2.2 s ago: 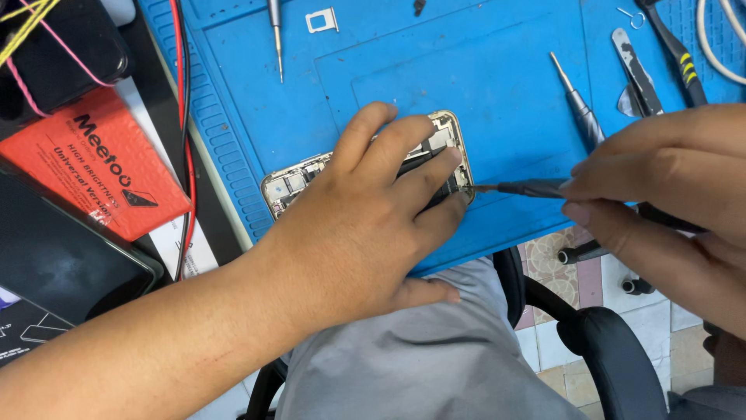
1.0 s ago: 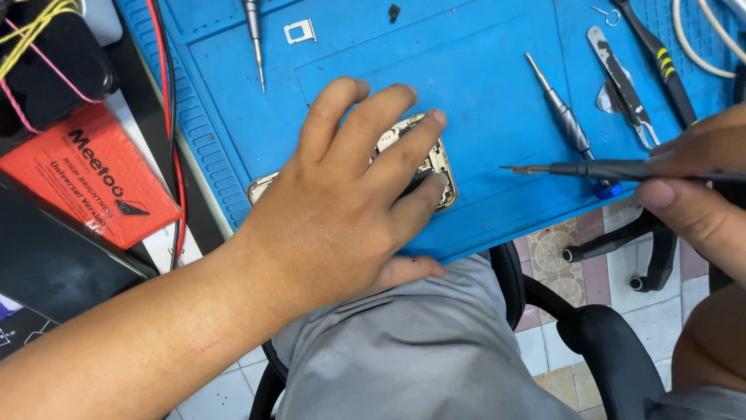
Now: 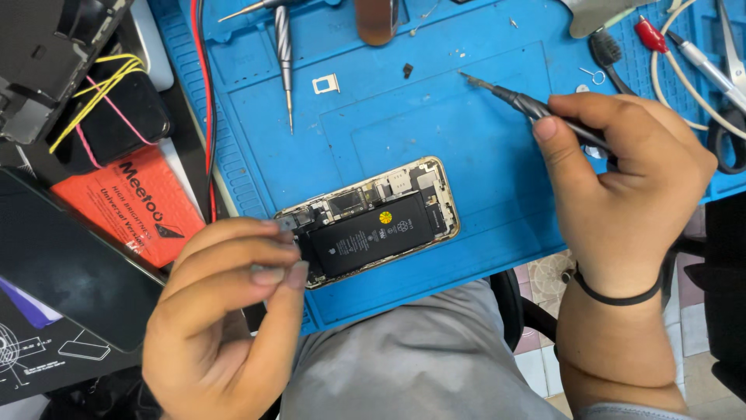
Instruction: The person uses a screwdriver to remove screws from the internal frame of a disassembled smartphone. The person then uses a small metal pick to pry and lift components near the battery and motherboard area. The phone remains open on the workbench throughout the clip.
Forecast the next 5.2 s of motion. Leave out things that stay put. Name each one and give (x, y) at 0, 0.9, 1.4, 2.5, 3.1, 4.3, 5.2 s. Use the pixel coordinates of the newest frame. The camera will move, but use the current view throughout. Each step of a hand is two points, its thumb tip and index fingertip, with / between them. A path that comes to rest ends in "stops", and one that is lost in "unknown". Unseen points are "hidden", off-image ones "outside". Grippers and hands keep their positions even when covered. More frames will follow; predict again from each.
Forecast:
gray precision screwdriver with spiral grip: (539, 111) (513, 241) (505, 250) (489, 265) (480, 271) (530, 158) (433, 160)
left hand: (305, 271)/(266, 275) (394, 297)/(295, 165) (388, 301)/(280, 182) (384, 317)/(232, 208) (383, 325)/(247, 191) (423, 294)/(423, 184) (427, 296)/(416, 175)
right hand: (547, 130)/(564, 114) (561, 227)/(539, 223) (542, 234)/(526, 232) (527, 256)/(510, 242) (518, 263)/(506, 251) (545, 172)/(554, 143) (467, 171)/(457, 160)

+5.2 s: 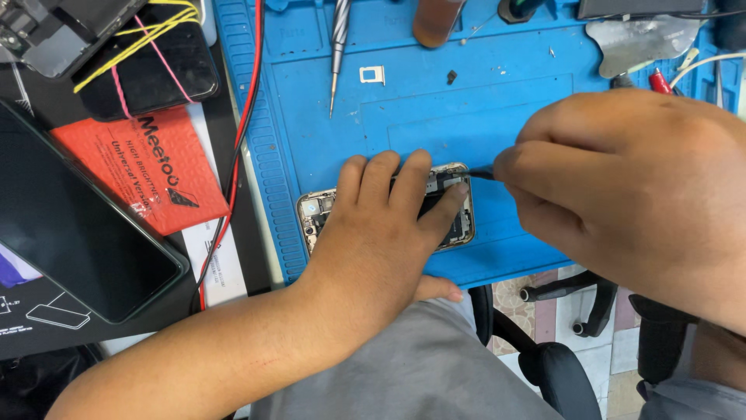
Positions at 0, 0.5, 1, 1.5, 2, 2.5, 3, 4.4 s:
gray precision screwdriver with spiral grip: (490, 173) (512, 168) (594, 227) (575, 230) (575, 236) (577, 237) (586, 241) (528, 165)
left hand: (452, 302)/(457, 185) (469, 291)/(464, 191) (473, 257)/(466, 111) (480, 269)/(494, 116) (489, 266)/(488, 90) (493, 266)/(507, 85) (489, 254)/(521, 101) (463, 292)/(476, 193)
right hand: (521, 186)/(516, 175) (519, 180)/(543, 156) (651, 227)/(647, 215) (621, 222)/(610, 218) (615, 229)/(609, 222) (616, 228)/(613, 222) (610, 239)/(629, 226) (540, 168)/(566, 153)

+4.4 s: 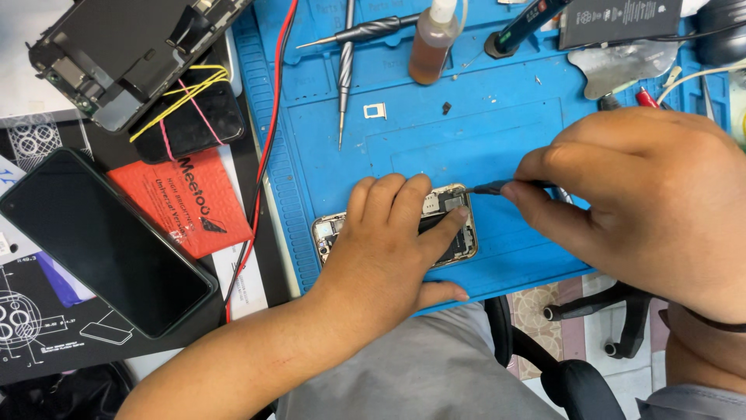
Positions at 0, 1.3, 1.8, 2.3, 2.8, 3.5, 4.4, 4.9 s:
gray precision screwdriver with spiral grip: (504, 187) (479, 185) (474, 185) (476, 184) (562, 172) (542, 188) (520, 192) (533, 193)
left hand: (460, 304)/(465, 212) (456, 307)/(460, 212) (456, 305)/(461, 211) (456, 303)/(460, 209) (473, 287)/(453, 201) (463, 285)/(450, 204) (464, 280)/(442, 205) (461, 282)/(440, 209)
right hand: (515, 189)/(534, 175) (489, 204)/(523, 182) (503, 199)/(528, 185) (495, 201)/(531, 187) (566, 192)/(581, 154) (557, 212)/(564, 171) (542, 211)/(544, 177) (561, 219)/(566, 186)

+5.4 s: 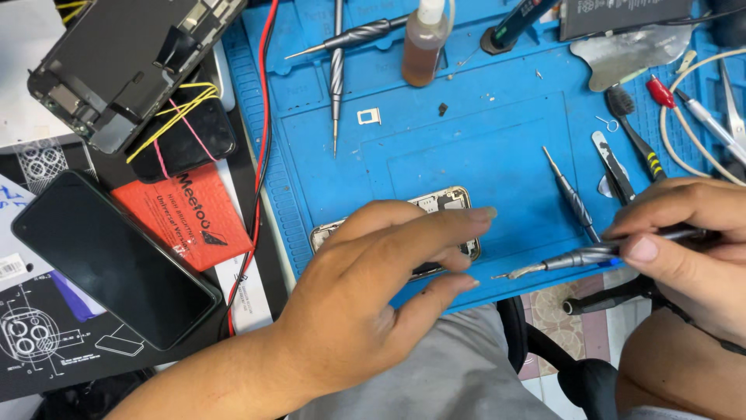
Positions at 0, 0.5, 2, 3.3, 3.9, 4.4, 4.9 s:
gray precision screwdriver with spiral grip: (592, 254) (565, 258) (615, 222) (513, 215) (501, 216) (473, 213) (479, 213)
left hand: (464, 292)/(479, 218) (473, 295)/(488, 226) (455, 307)/(456, 229) (449, 314)/(455, 225) stops
right hand: (633, 248)/(625, 234) (598, 254)/(589, 239) (624, 228)/(623, 227) (534, 230)/(542, 204) (521, 231)/(530, 209) (530, 236)/(529, 212) (511, 232)/(536, 211)

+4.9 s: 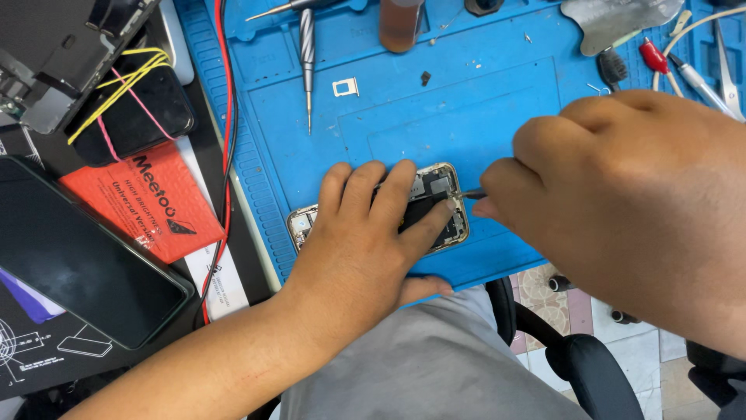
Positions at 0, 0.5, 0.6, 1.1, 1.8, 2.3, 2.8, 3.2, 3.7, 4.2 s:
gray precision screwdriver with spiral grip: (477, 194) (475, 192) (470, 192) (599, 170) (567, 74) (592, 161) (570, 178) (569, 186) (563, 201) (599, 181)
left hand: (444, 299)/(449, 208) (442, 296)/(449, 204) (443, 295)/(448, 203) (434, 302)/(444, 206) (402, 254)/(401, 222) (466, 206)/(443, 67) (464, 208)/(456, 94) (464, 208)/(460, 111) (458, 226)/(463, 139) (411, 241)/(454, 173)
right hand: (510, 213)/(538, 190) (498, 209)/(543, 193) (505, 219)/(534, 201) (600, 199)/(628, 164) (569, 84)/(605, 73) (626, 163)/(630, 142) (595, 175)/(598, 158) (594, 185)/(601, 162) (585, 204)/(594, 177) (615, 196)/(626, 162)

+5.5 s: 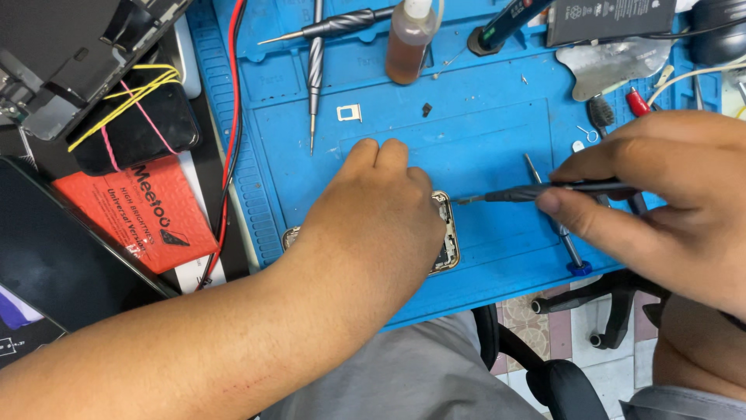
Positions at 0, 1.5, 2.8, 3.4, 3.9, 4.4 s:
gray precision screwdriver with spiral grip: (539, 191) (504, 193) (559, 237) (571, 229) (574, 220) (563, 256)
left hand: (398, 242)/(394, 232) (437, 339)/(439, 322) (412, 287)/(356, 270) (394, 186)/(397, 162) (403, 166)/(405, 113) (476, 265)/(451, 187)
right hand: (555, 210)/(572, 182) (517, 204)/(535, 182) (571, 245)/(583, 213) (582, 237)/(607, 231) (584, 228)/(607, 222) (581, 263)/(599, 249)

